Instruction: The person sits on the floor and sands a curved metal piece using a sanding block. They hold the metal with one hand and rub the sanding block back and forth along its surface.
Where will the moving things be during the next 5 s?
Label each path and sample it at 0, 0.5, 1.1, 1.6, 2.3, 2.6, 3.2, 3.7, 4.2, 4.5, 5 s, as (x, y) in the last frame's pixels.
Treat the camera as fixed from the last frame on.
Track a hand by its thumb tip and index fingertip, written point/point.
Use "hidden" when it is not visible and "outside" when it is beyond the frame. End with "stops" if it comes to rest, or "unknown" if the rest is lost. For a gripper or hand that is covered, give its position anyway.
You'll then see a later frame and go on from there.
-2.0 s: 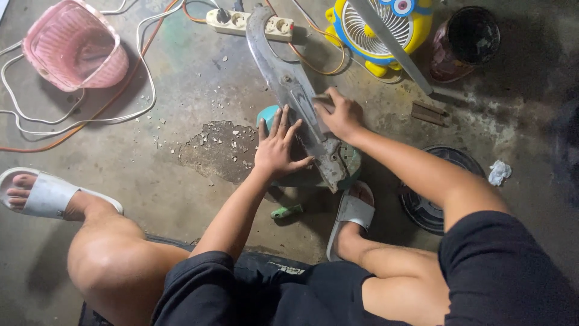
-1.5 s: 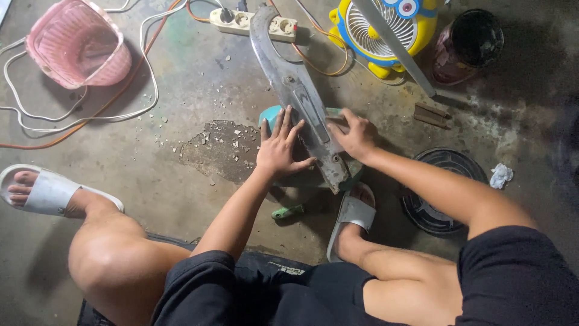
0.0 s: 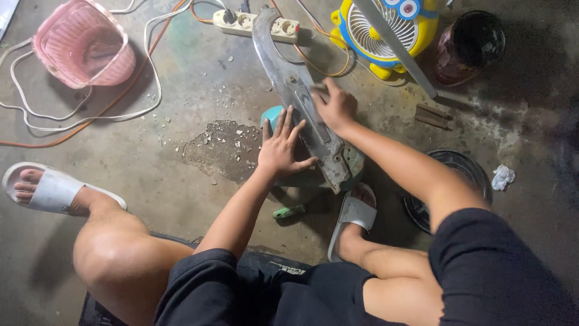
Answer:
curved gray metal piece: (299, 98) (302, 97) (295, 100) (302, 102) (300, 114) (299, 120) (314, 158) (325, 151) (336, 144) (337, 132) (340, 127)
sanding block: (320, 91) (339, 129) (321, 107) (317, 84) (325, 121) (319, 119) (341, 171) (351, 177) (359, 170) (356, 168) (357, 132)
left hand: (314, 162)/(303, 121) (314, 161)/(303, 120) (312, 159)/(300, 120) (311, 162)/(302, 120) (305, 172)/(296, 131) (300, 178)/(295, 137) (303, 183)/(311, 154) (319, 182)/(323, 145) (325, 177)/(331, 147) (333, 155)/(333, 127) (331, 141)/(340, 117)
right hand: (313, 95)/(323, 87) (330, 133)/(342, 127) (317, 111)/(324, 104) (312, 90)/(320, 81) (322, 129)/(332, 122) (318, 126)/(326, 116) (335, 179)/(346, 173) (341, 181)/(357, 177) (352, 171)/(366, 170) (347, 170)/(362, 169) (349, 130)/(363, 132)

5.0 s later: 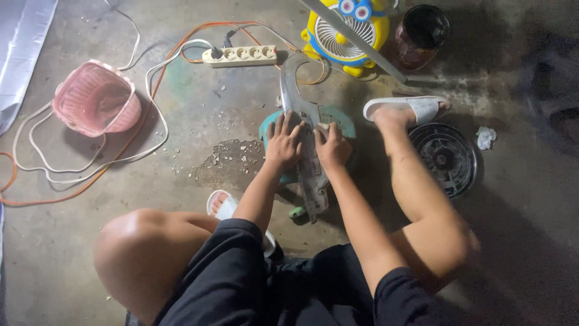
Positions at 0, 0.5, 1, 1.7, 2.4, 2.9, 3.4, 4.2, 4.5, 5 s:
curved gray metal piece: (306, 131) (311, 123) (302, 114) (300, 120) stops
sanding block: (322, 131) (326, 134) (323, 137) (312, 132) (310, 112) (314, 125) (314, 129) (314, 127) (319, 138) (321, 149)
left hand: (301, 146)/(303, 122) (304, 136)/(308, 110) (298, 128)/(299, 100) (299, 137)/(297, 110) stops
right hand: (315, 132)/(328, 130) (318, 134)/(331, 134) (312, 138)/(326, 137) (304, 134)/(316, 132) (305, 114)/(315, 112) (308, 126)/(316, 125) (309, 129)/(316, 134) (309, 128)/(316, 130) (312, 138)/(321, 140) (314, 150)/(324, 151)

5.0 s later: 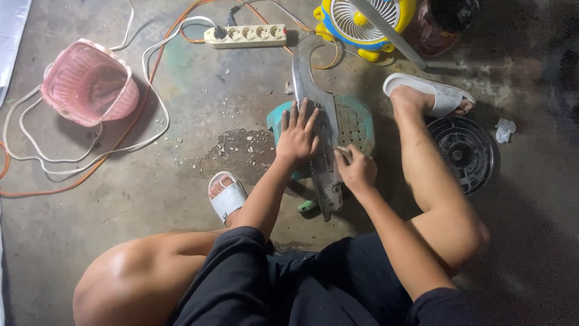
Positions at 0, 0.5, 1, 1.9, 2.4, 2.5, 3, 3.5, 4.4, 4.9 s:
sanding block: (343, 153) (342, 144) (338, 124) (342, 145) (339, 126) (340, 138) (339, 123) (341, 137) (337, 123) (338, 123)
right hand: (336, 154)/(345, 154) (335, 144)/(344, 146) (332, 124)/(341, 129) (334, 146)/(343, 148) (331, 126)/(343, 123) (333, 139)/(342, 140) (331, 123)/(341, 126) (336, 135)/(342, 141) (330, 123)/(341, 121) (331, 124)/(343, 119)

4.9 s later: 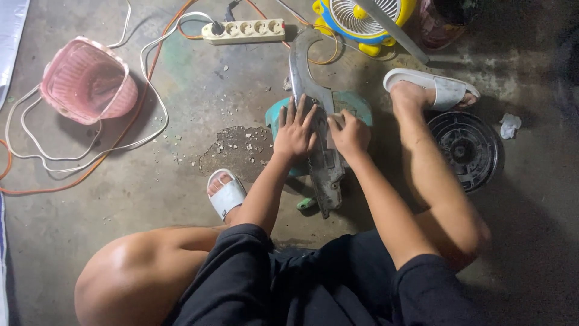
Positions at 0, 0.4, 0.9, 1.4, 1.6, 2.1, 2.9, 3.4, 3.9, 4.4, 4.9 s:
sanding block: (337, 120) (342, 151) (336, 117) (337, 128) (335, 118) (339, 136) (335, 120) (335, 115) (341, 152) (334, 112) (340, 155)
right hand: (329, 121)/(342, 115) (334, 149)/(344, 155) (329, 118)/(338, 120) (330, 128)/(339, 132) (329, 117)/(341, 113) (333, 136)/(340, 141) (330, 120)/(339, 123) (327, 113)/(339, 113) (333, 153)/(343, 158) (326, 112)/(337, 114) (333, 156)/(343, 160)

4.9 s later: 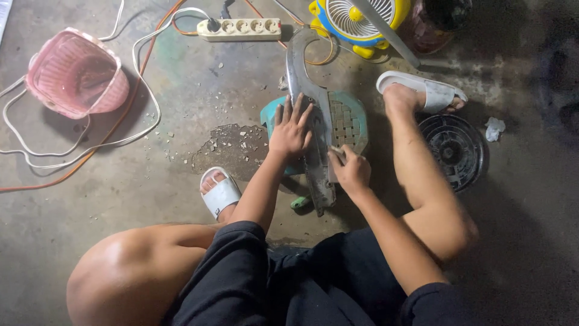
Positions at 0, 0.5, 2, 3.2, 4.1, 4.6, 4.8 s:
sanding block: (337, 154) (329, 112) (336, 157) (330, 109) (336, 135) (333, 111) (335, 123)
right hand: (330, 154)/(339, 159) (323, 112)/(334, 112) (329, 155)/(337, 159) (324, 110)/(332, 112) (329, 137)/(339, 135) (325, 112)/(335, 109) (328, 125)/(335, 125)

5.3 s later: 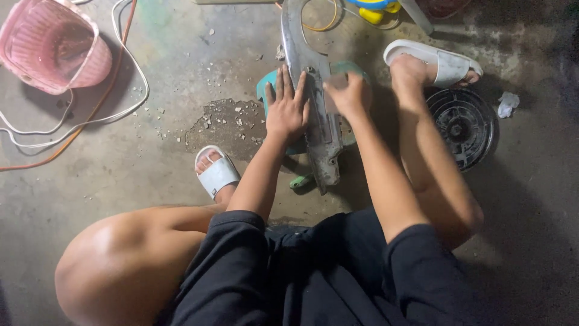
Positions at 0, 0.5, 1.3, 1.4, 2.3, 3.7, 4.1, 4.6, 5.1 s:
sanding block: (336, 84) (342, 135) (342, 138) (338, 127) (334, 107) (336, 93) (339, 110) (332, 73) (338, 95)
right hand: (323, 86)/(337, 78) (335, 137)/(351, 126) (334, 142)/(342, 141) (331, 131)/(338, 129) (332, 115)/(333, 109) (329, 91)/(344, 96) (334, 109)/(345, 112) (327, 71)/(342, 75) (332, 92)/(341, 95)

